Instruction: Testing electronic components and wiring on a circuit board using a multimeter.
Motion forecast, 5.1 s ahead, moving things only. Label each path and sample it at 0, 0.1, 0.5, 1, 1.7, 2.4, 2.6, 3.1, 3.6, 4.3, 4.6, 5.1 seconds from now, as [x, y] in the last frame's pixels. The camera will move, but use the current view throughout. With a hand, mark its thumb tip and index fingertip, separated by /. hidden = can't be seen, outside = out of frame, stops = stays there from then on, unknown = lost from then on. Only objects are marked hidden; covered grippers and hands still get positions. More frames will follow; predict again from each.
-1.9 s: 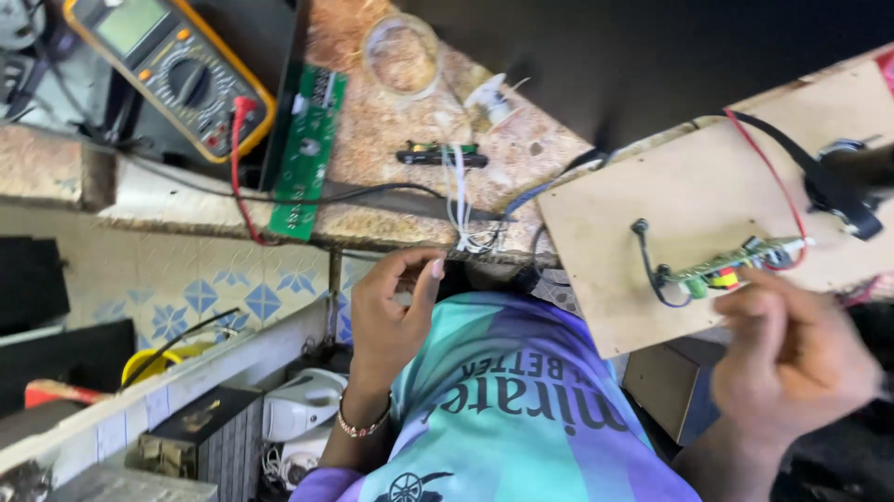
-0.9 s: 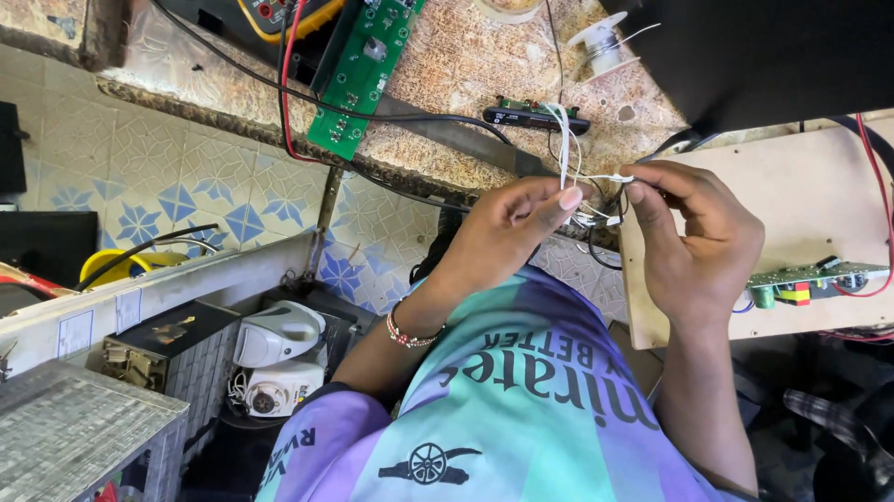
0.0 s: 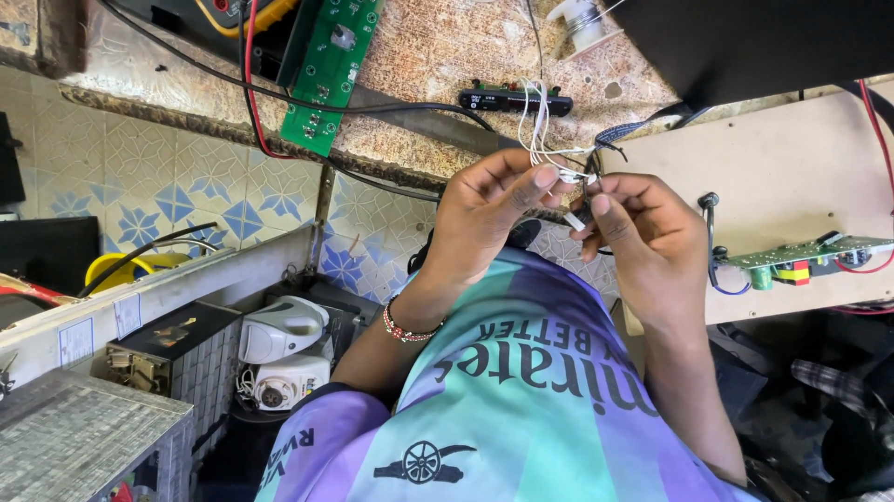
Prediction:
black ribbon cable: [657, 116] [652, 118] [643, 117] [639, 120] [640, 123] [641, 121] [641, 121] [638, 124] stops
left hand: [550, 177]/[553, 166] [552, 179]/[552, 159] [540, 164]/[543, 146] [530, 166]/[535, 149] [525, 160]/[534, 148] [528, 156]/[539, 144] [527, 169]/[537, 152] [527, 193]/[542, 185] [527, 193]/[540, 174] [536, 201]/[547, 172] [536, 196]/[544, 180] [543, 199]/[548, 186]
right hand: [605, 200]/[600, 191] [614, 195]/[608, 188] [615, 210]/[611, 204] [592, 215]/[593, 204] [600, 219]/[597, 189] [607, 230]/[600, 217] [617, 218]/[611, 196] [605, 232]/[585, 220] [599, 237]/[607, 206] [574, 249]/[598, 196] [579, 243]/[591, 203] [573, 202]/[596, 191]

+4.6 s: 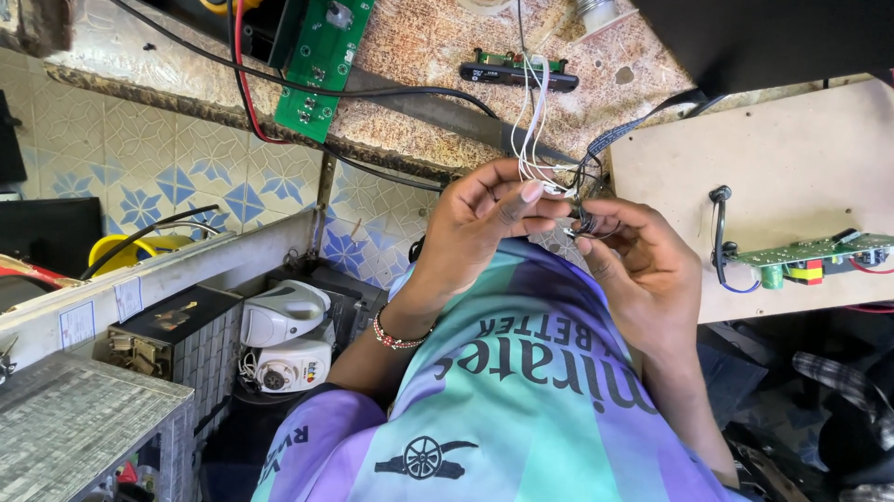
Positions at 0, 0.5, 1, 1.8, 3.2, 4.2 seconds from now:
black ribbon cable: [645, 116] [645, 117] [647, 115] [687, 102] [687, 106] [665, 116]
left hand: [537, 190]/[546, 173] [544, 194]/[550, 180] [570, 199]/[567, 167] [548, 169]/[561, 164] [556, 165]/[562, 166] [546, 160]/[552, 161]
right hand: [581, 240]/[595, 198] [576, 197]/[600, 186] [589, 198]/[595, 193] [598, 159]/[586, 156] [598, 157]/[597, 156] [605, 183]/[612, 156]

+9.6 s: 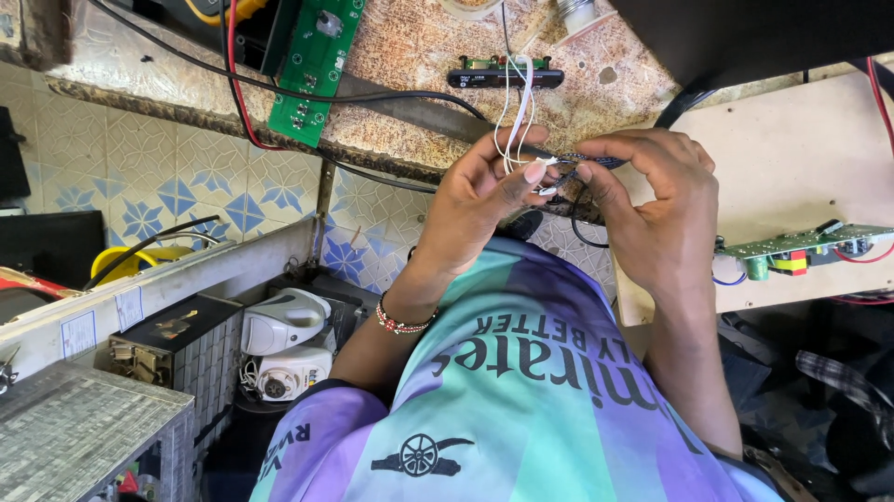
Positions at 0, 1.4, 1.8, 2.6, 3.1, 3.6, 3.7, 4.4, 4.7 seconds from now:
wooden speaker panel with circuit board: [774, 197] [774, 197] [774, 197] [774, 197] [774, 197] [760, 201] [757, 212] [812, 194] [857, 135]
black ribbon cable: [672, 110] [654, 103] [653, 97] [660, 90] [795, 30] stops
left hand: [539, 173]/[541, 140] [548, 178]/[536, 136] [578, 192]/[576, 174] [571, 178]/[572, 170] [577, 191]/[572, 177] [667, 343]/[701, 310] [664, 311]/[699, 306] [671, 243]/[703, 228] [712, 202]/[717, 170]
right hand: [579, 162]/[582, 152] [586, 178]/[592, 168] [581, 185]/[584, 173] [593, 196]/[592, 176] outside outside outside outside outside

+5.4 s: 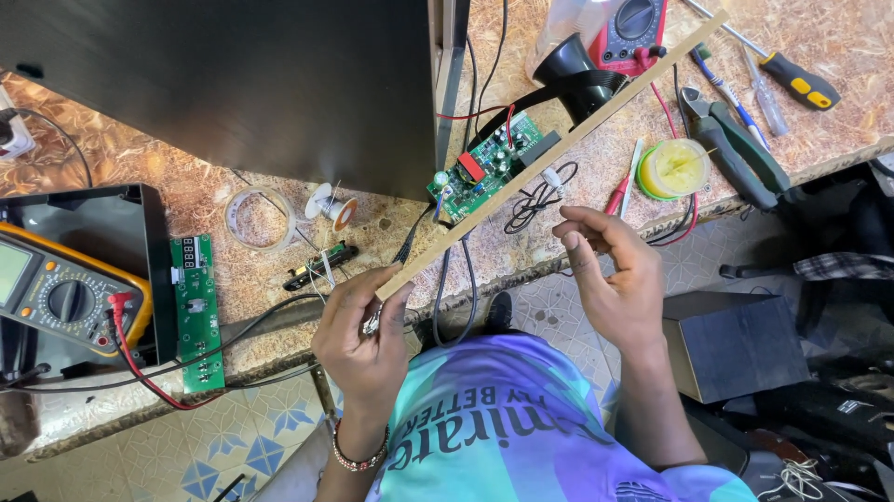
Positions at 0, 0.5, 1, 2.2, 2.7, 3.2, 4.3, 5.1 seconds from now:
wooden speaker panel with circuit board: [553, 156] [554, 158] [555, 159] [539, 170] [527, 167] [519, 170] [516, 167] [552, 176]
left hand: [406, 288]/[392, 270] [402, 279]/[393, 266] [401, 278]/[391, 265] [404, 289]/[388, 267] [406, 288]/[392, 279] [405, 289]/[389, 283] [403, 289]/[393, 279] [419, 313]/[417, 280]
right hand: [571, 235]/[566, 211] [564, 235]/[558, 213] [568, 236]/[561, 216] [576, 232]/[575, 198] [578, 200]/[580, 198] [582, 205]/[583, 198] [569, 202]/[572, 195] [572, 197]/[569, 199]

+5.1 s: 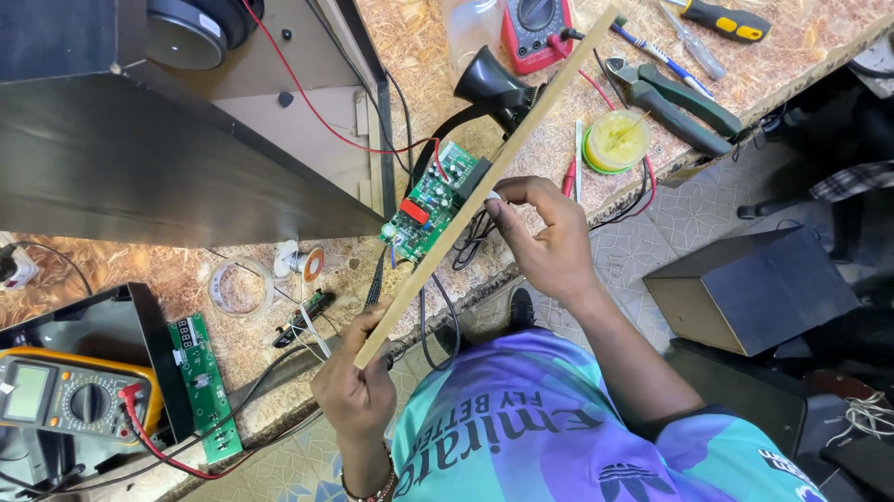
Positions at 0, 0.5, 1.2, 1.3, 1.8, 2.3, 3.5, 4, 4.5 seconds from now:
wooden speaker panel with circuit board: [489, 181] [526, 230] [537, 241] [537, 241] [531, 240] [497, 246] [483, 237] stops
red multimeter test lead: [651, 184] [651, 184] [651, 184] [651, 184] [651, 184] [651, 184] [651, 184] [629, 201] [833, 251]
left hand: [381, 346]/[374, 315] [437, 376]/[449, 353] [466, 387]/[470, 359] [468, 386]/[470, 358] [452, 386]/[457, 357] [421, 378]/[423, 362] [454, 478]/[435, 455] [571, 346]/[555, 300] [506, 332]/[496, 318]
right hand: [491, 203]/[496, 203] [561, 216]/[550, 216] [582, 228]/[565, 229] [582, 228]/[566, 227] [574, 230]/[558, 229] [550, 265]/[530, 259] [637, 278]/[657, 253] [575, 330]/[567, 345] outside/[877, 237]

